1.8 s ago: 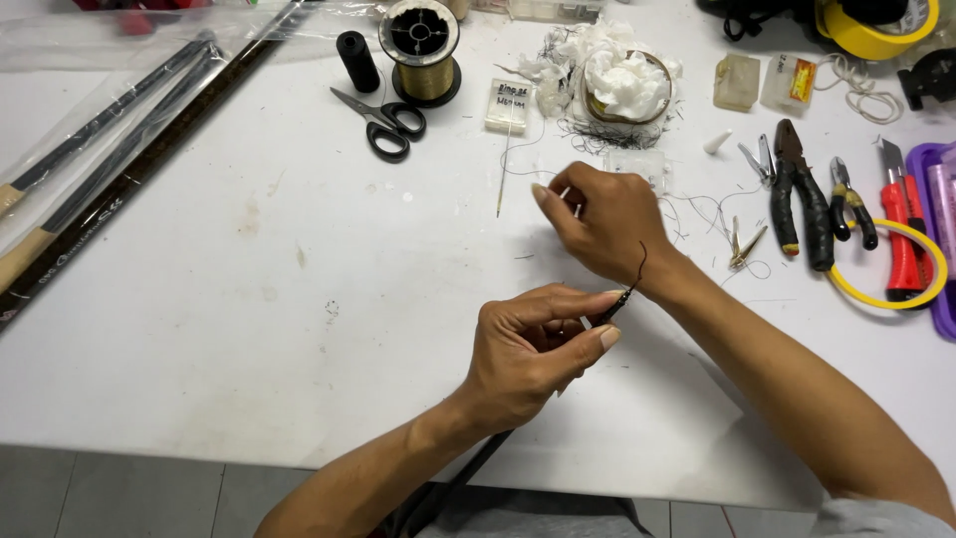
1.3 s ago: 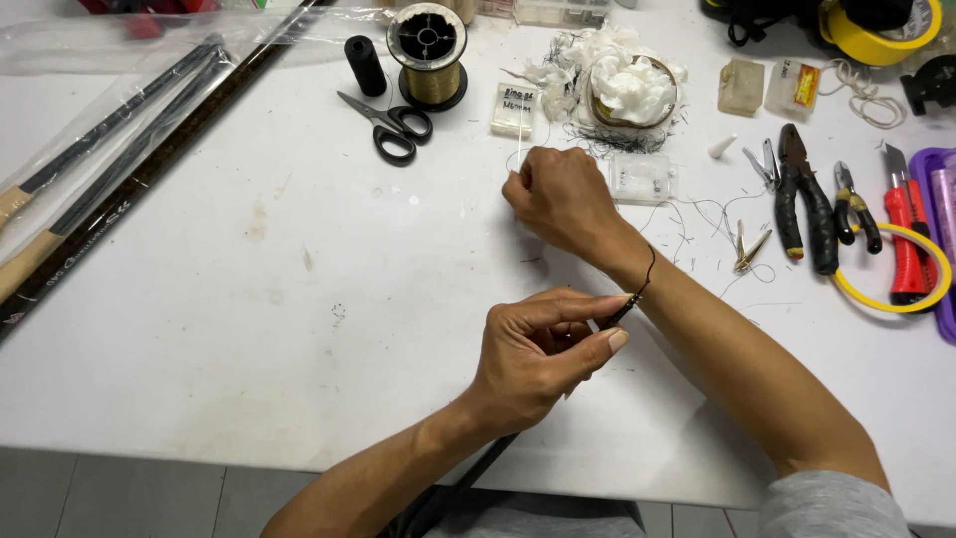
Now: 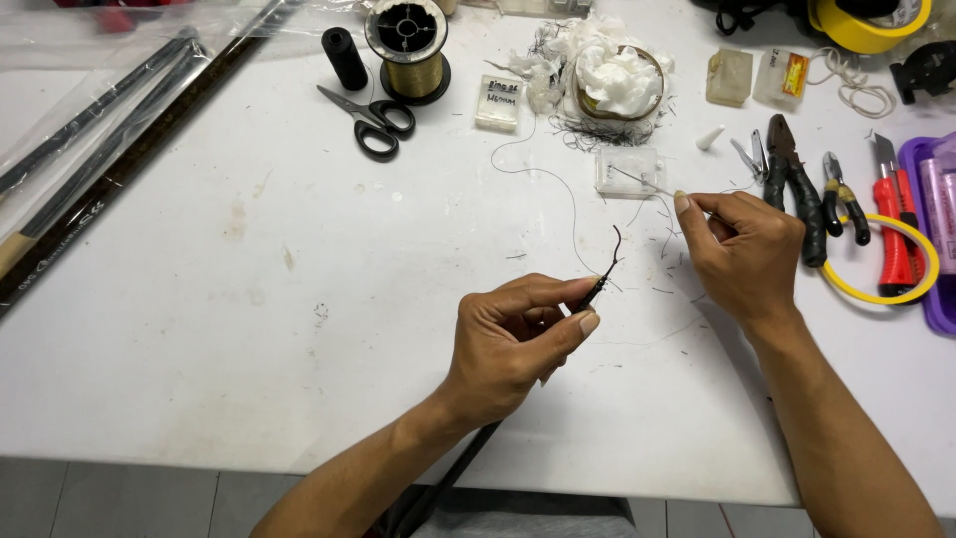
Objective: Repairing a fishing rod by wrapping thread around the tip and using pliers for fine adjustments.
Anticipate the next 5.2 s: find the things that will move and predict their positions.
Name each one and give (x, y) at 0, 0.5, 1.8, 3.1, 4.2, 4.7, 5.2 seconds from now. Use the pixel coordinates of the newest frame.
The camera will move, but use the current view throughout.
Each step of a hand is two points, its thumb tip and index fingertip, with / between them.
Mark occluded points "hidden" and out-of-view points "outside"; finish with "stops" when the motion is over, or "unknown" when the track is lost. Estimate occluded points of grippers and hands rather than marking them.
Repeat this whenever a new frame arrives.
long metal needle: (666, 193) (667, 193) (700, 329) (612, 206) (497, 168) stops
thin wrapping thread: (645, 342) (647, 343) (657, 326) hidden (662, 330) (675, 323) (676, 326)
left hand: (589, 321)/(594, 284) (591, 321)/(595, 284) (591, 330)/(595, 293) (596, 341)/(600, 297) (593, 332)/(599, 292) stops
right hand: (686, 197)/(686, 214) (684, 196)/(688, 219) (739, 333)/(747, 324) (611, 221)/(614, 228) (792, 202)/(789, 252) unknown

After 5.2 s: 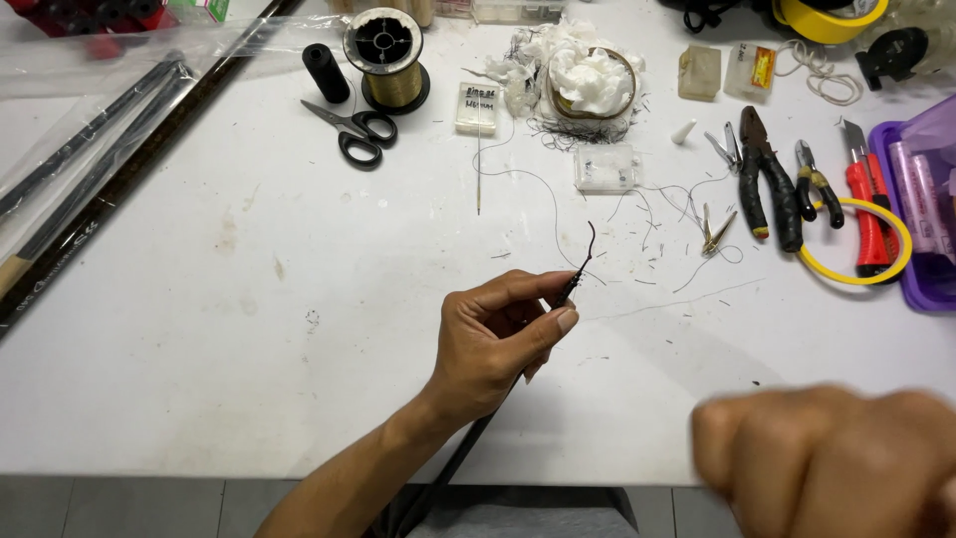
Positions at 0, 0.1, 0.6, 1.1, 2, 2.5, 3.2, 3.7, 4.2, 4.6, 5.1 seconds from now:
black fishing rod with wooden handle: (474, 432) (473, 433) (475, 428) (482, 419) (479, 423) (380, 368) (359, 287) (357, 290) stops
metal nail clipper: (714, 235) (714, 235) (712, 233) (759, 209) (757, 207) (734, 224) (641, 233) (623, 235) (617, 236) stops
thin wrapping thread: (650, 308) (649, 306) (650, 306) (649, 310) (657, 312) (660, 309) (623, 298) (613, 299) stops
left hand: (568, 318)/(572, 279) (567, 318)/(572, 279) (569, 315)/(562, 259) (570, 302)/(559, 293) (591, 308)/(578, 318) (587, 315)/(573, 325) (557, 264)/(549, 260) stops

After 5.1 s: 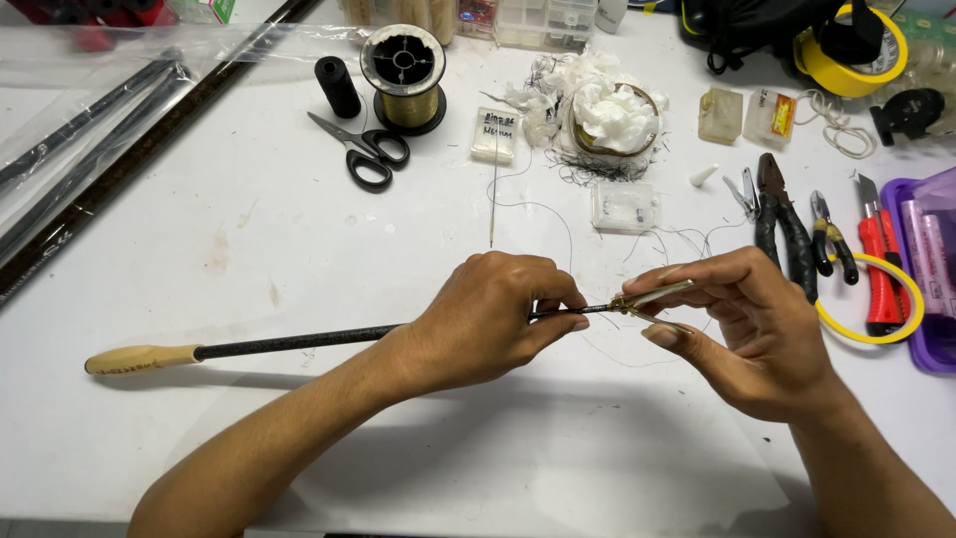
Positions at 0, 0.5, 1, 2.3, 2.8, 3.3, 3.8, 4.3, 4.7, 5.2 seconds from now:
black fishing rod with wooden handle: (358, 335) (359, 334) (361, 335) (461, 419) (467, 508) (481, 525) stops
metal nail clipper: (647, 303) (649, 305) (684, 269) hidden (732, 268) stops
thin wrapping thread: (635, 365) (639, 364) (645, 364) hidden (629, 346) (649, 364) (651, 371) stops
left hand: (582, 320)/(575, 315) (582, 320)/(576, 315) (583, 317)/(576, 313) (630, 322)/(621, 329) (616, 354)/(609, 363) (608, 385)/(608, 390) (599, 389)/(604, 371) (587, 386)/(600, 381) (589, 387)/(601, 386) (587, 383)/(611, 391)
right hand: (654, 336)/(679, 288) (657, 336)/(678, 294) (692, 299)/(738, 258) (729, 299)/(663, 255) (673, 357)/(638, 337) (684, 378)/(675, 378) (691, 387)/(694, 392) (694, 383)/(697, 389) (692, 385)/(697, 392) (696, 388)/(701, 398)

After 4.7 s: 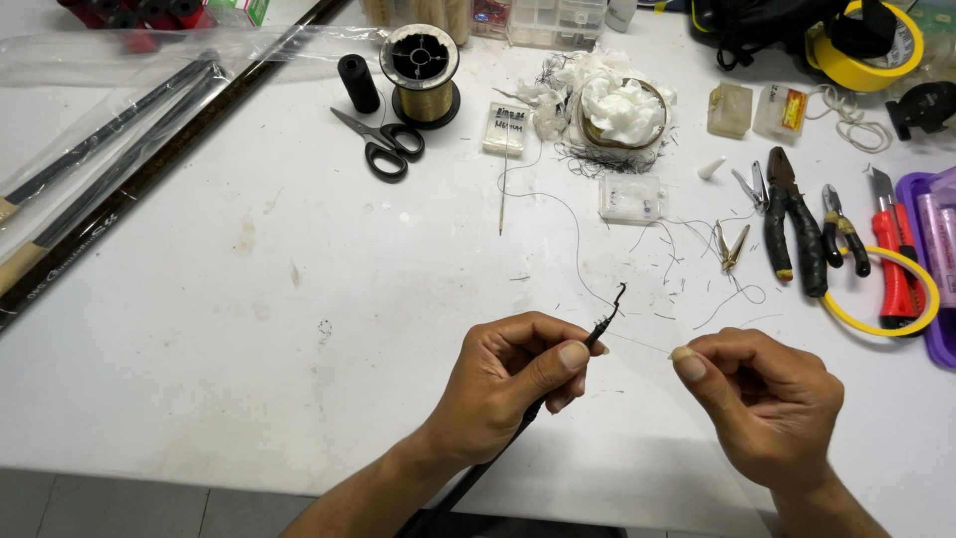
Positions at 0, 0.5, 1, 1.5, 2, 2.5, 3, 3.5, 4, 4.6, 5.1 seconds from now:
thin wrapping thread: (642, 342) (645, 344) (647, 344) (647, 347) (647, 352) (646, 359) (645, 355) (642, 356) (641, 366) stops
left hand: (581, 350)/(594, 352) (579, 345)/(603, 356) (586, 353)/(591, 345) (586, 355)/(605, 358) (583, 352)/(611, 370) (591, 364)/(614, 375) (590, 362)/(595, 353) (593, 372)/(590, 359) (589, 366)/(585, 352) (590, 361)/(617, 382) (595, 362)/(627, 386)
right hand: (686, 358)/(692, 366) (689, 361)/(695, 371) (698, 363)/(703, 373) (690, 363)/(695, 373) (690, 365)/(697, 378) (685, 374)/(690, 384) (687, 370)/(695, 378) (683, 369)/(692, 380) (683, 392)/(689, 394) (681, 383)/(685, 384) (679, 384)/(682, 384)

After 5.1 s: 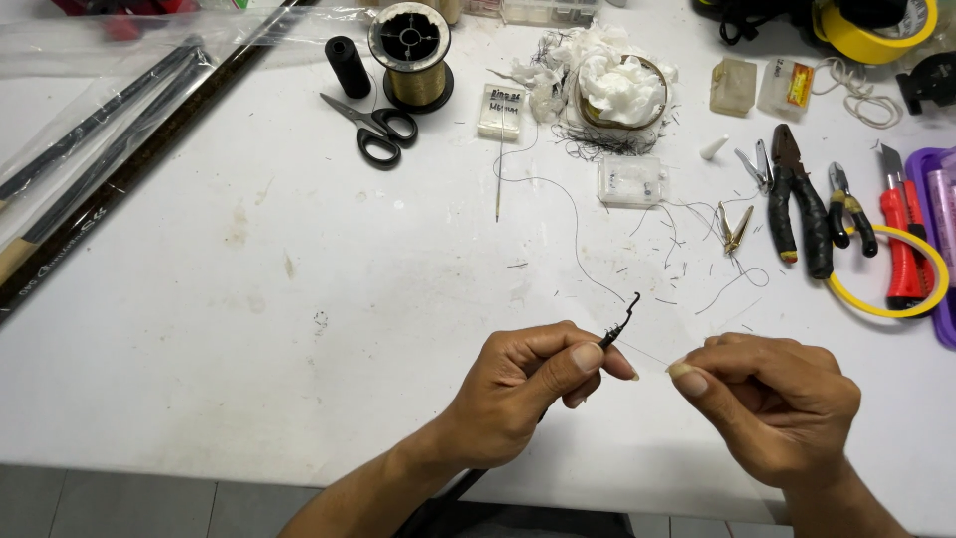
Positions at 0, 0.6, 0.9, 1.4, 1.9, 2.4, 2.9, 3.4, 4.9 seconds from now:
black fishing rod with wooden handle: (468, 478) (468, 480) (465, 483) (461, 484) (455, 482) (448, 474) (448, 469) (454, 468) (457, 469)
long metal needle: (499, 176) (499, 176) (499, 176) (499, 176) (499, 176) (499, 176) (591, 199) (685, 204) (692, 373)
thin wrapping thread: (645, 354) (641, 355) (633, 356) (628, 362) hidden hidden hidden (641, 353) (656, 344)
left hand: (594, 352)/(628, 376) (589, 349)/(615, 367) (601, 365)/(611, 364) (609, 358)/(603, 353) (592, 349)/(588, 349) (573, 339)/(571, 339) (570, 333)/(565, 335) (573, 333)/(567, 340) (583, 336)/(580, 338)
right hand: (681, 372)/(684, 373) (673, 370)/(677, 376) (663, 370)/(668, 377) (652, 370)/(658, 381) (657, 286)/(612, 275) (490, 176)/(522, 185) (583, 191)/(589, 200) (699, 204)/(704, 215) (720, 371)/(740, 364)

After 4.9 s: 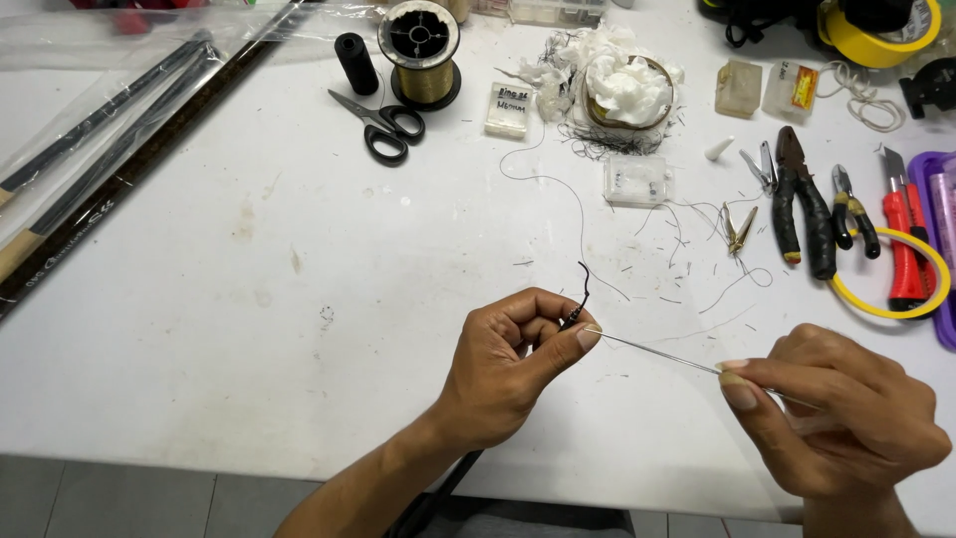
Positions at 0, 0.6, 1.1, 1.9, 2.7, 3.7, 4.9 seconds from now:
long metal needle: (702, 368) (683, 359) (681, 359) (724, 281) (676, 206) (675, 363) (717, 343)
right hand: (728, 367)/(748, 360) (709, 358)/(727, 355) (710, 359)/(728, 355) (751, 286)/(762, 295) (697, 208)/(701, 218) (714, 368)/(728, 360) (756, 343)/(772, 342)

